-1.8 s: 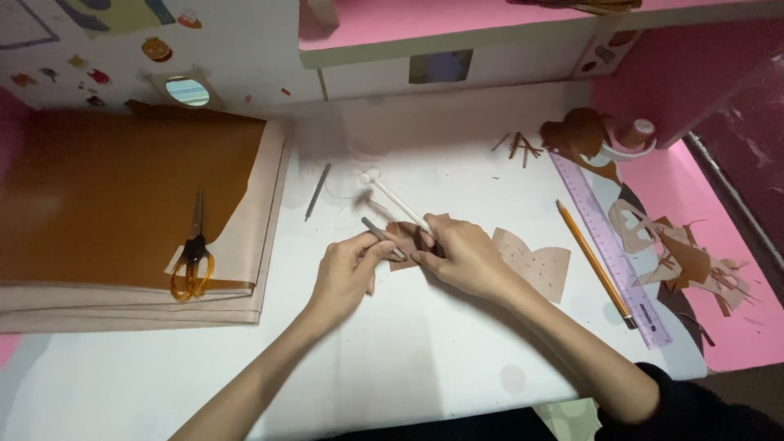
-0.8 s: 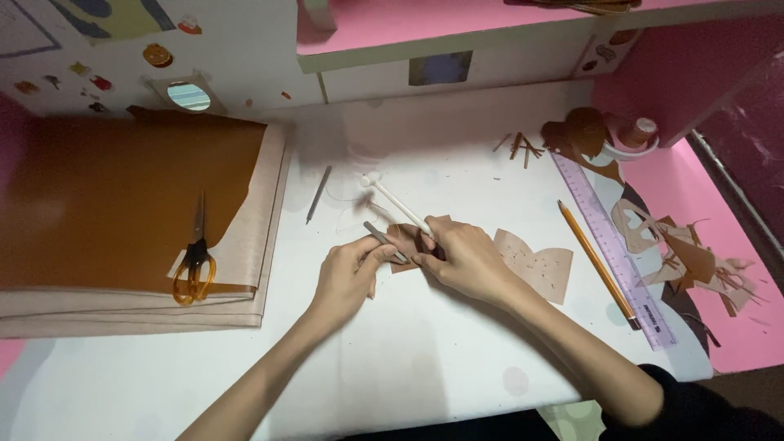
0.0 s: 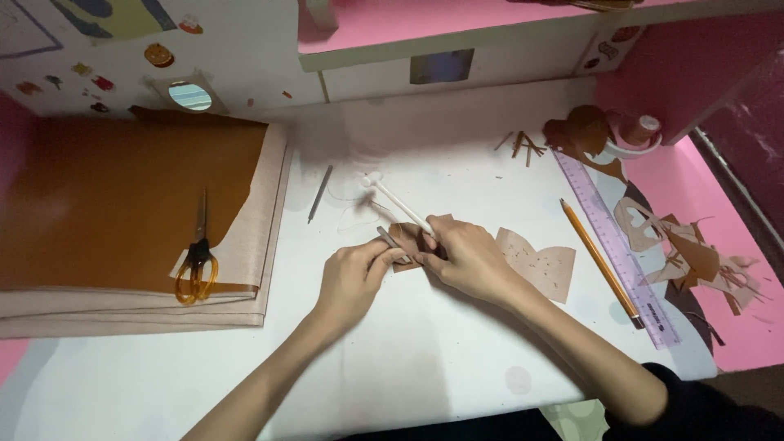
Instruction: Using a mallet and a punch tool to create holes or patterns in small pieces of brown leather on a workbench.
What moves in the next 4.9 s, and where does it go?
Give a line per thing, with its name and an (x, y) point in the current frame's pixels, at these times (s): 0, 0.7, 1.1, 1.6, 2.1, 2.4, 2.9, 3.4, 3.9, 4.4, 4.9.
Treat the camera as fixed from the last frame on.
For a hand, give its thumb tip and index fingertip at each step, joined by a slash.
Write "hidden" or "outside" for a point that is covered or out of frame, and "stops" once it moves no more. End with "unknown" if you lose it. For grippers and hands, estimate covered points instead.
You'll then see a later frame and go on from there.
white mallet: (401, 205) (522, 196) (514, 209) (492, 175) (435, 178) (435, 171) (436, 171) (421, 191) (417, 194) (433, 185) (432, 187)
gray metal punch tool: (391, 243) (406, 241) (411, 242) (405, 241) (396, 247) (395, 250) (398, 252) (404, 255) (378, 231) (394, 239) (412, 261)
left hand: (393, 250)/(394, 264) (407, 252)/(397, 271) (404, 253)/(400, 266) (406, 255)/(398, 268) (406, 251)/(398, 272) (406, 251)/(399, 271) (406, 256)/(391, 277) (410, 255)/(395, 279) (385, 232)/(398, 245) (398, 252)/(389, 271) (412, 266)/(405, 273)
right hand: (424, 255)/(433, 250) (543, 238)/(550, 282) (536, 275)/(542, 282) (515, 237)/(528, 258) (441, 251)/(461, 226) (441, 242)/(459, 222) (443, 235)/(456, 220) (431, 256)/(451, 237) (430, 260)/(450, 239) (446, 250)/(463, 233) (448, 242)/(468, 231)

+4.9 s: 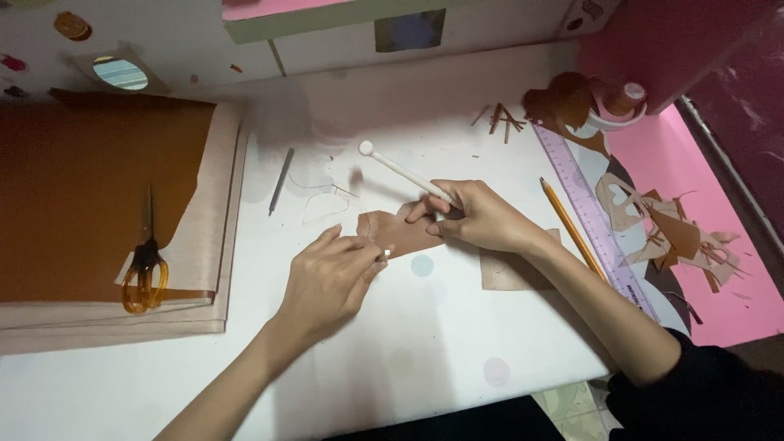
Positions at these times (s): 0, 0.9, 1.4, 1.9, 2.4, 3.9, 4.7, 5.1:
white mallet: (402, 172) (379, 194) (378, 194) (378, 194) (378, 195) (474, 141) (431, 241) (430, 240)
gray metal punch tool: (383, 254) (355, 224) (359, 225) (360, 227) (363, 226) (378, 232) (388, 245) (388, 241)
left hand: (383, 260)/(377, 266) (363, 223)/(383, 235) (367, 231)/(380, 239) (365, 230)/(378, 241) (368, 232)/(377, 243) (382, 240)/(374, 262) (384, 253)/(390, 250) (386, 249)/(377, 262)
right hand: (422, 231)/(442, 219) (397, 249)/(424, 237) (399, 248)/(424, 237) (400, 247)/(423, 236) (401, 246)/(425, 236) (531, 213)/(520, 247) (485, 273)/(514, 284) (487, 265)/(516, 277)

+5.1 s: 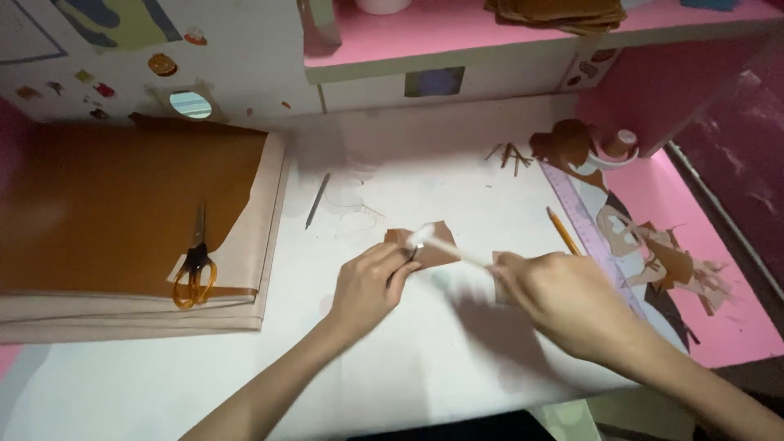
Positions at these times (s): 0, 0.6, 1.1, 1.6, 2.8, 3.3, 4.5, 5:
white mallet: (453, 250) (695, 205) (526, 197) (435, 240) (410, 202) (407, 207) (406, 207) (435, 188)
gray metal punch tool: (414, 252) (403, 243) (399, 244) (403, 245) (380, 244) (385, 243) (392, 247) (405, 243)
left hand: (412, 259)/(403, 271) (404, 254)/(397, 272) (404, 253)/(397, 275) (406, 258)/(402, 268) (393, 251)/(392, 264) (396, 248)/(401, 251) (402, 254)/(404, 259) (413, 257)/(403, 273)
right hand: (504, 272)/(530, 285) (631, 265)/(589, 287) (536, 256)/(526, 262) (479, 278)/(500, 279) (423, 261)/(436, 252) (424, 257)/(435, 254) (423, 257)/(435, 255) (471, 213)/(480, 251)

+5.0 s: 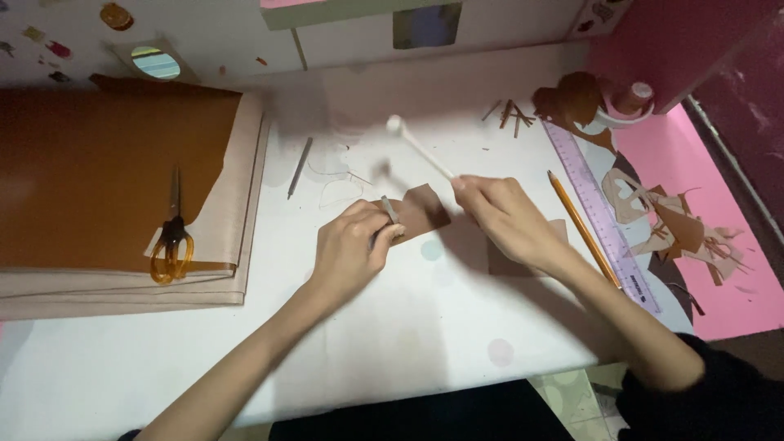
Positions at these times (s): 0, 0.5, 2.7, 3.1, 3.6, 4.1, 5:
white mallet: (421, 151) (452, 205) (433, 213) (444, 180) (462, 185) (445, 229) (387, 169)
gray metal punch tool: (391, 212) (399, 213) (392, 228) (396, 215) (397, 218) (397, 231) (383, 223)
right hand: (461, 178)/(471, 220) (503, 239)/(523, 246) (496, 249)/(522, 239) (510, 218)/(521, 238) (540, 251)/(537, 248) (509, 263)/(529, 256) (411, 231)/(429, 216)

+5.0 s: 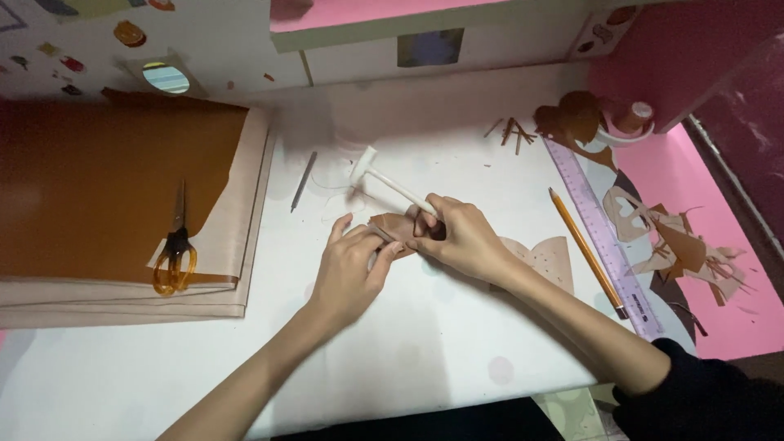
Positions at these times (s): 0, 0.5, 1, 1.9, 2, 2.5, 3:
white mallet: (392, 185) (388, 191) (388, 190) (388, 194) (388, 193) (385, 198) (704, 86)
gray metal punch tool: (387, 238) (372, 225) (381, 229) (381, 229) (381, 228) (394, 233) (404, 226)
left hand: (399, 243)/(391, 258) (388, 235)/(394, 238) (392, 238)/(398, 241) (392, 238)/(395, 248) stops
right hand: (415, 246)/(432, 232) (415, 243)/(429, 232) (420, 241)/(433, 232) (420, 241)/(433, 233) (419, 242)/(432, 234) (420, 239)/(434, 234) (664, 199)/(640, 231)

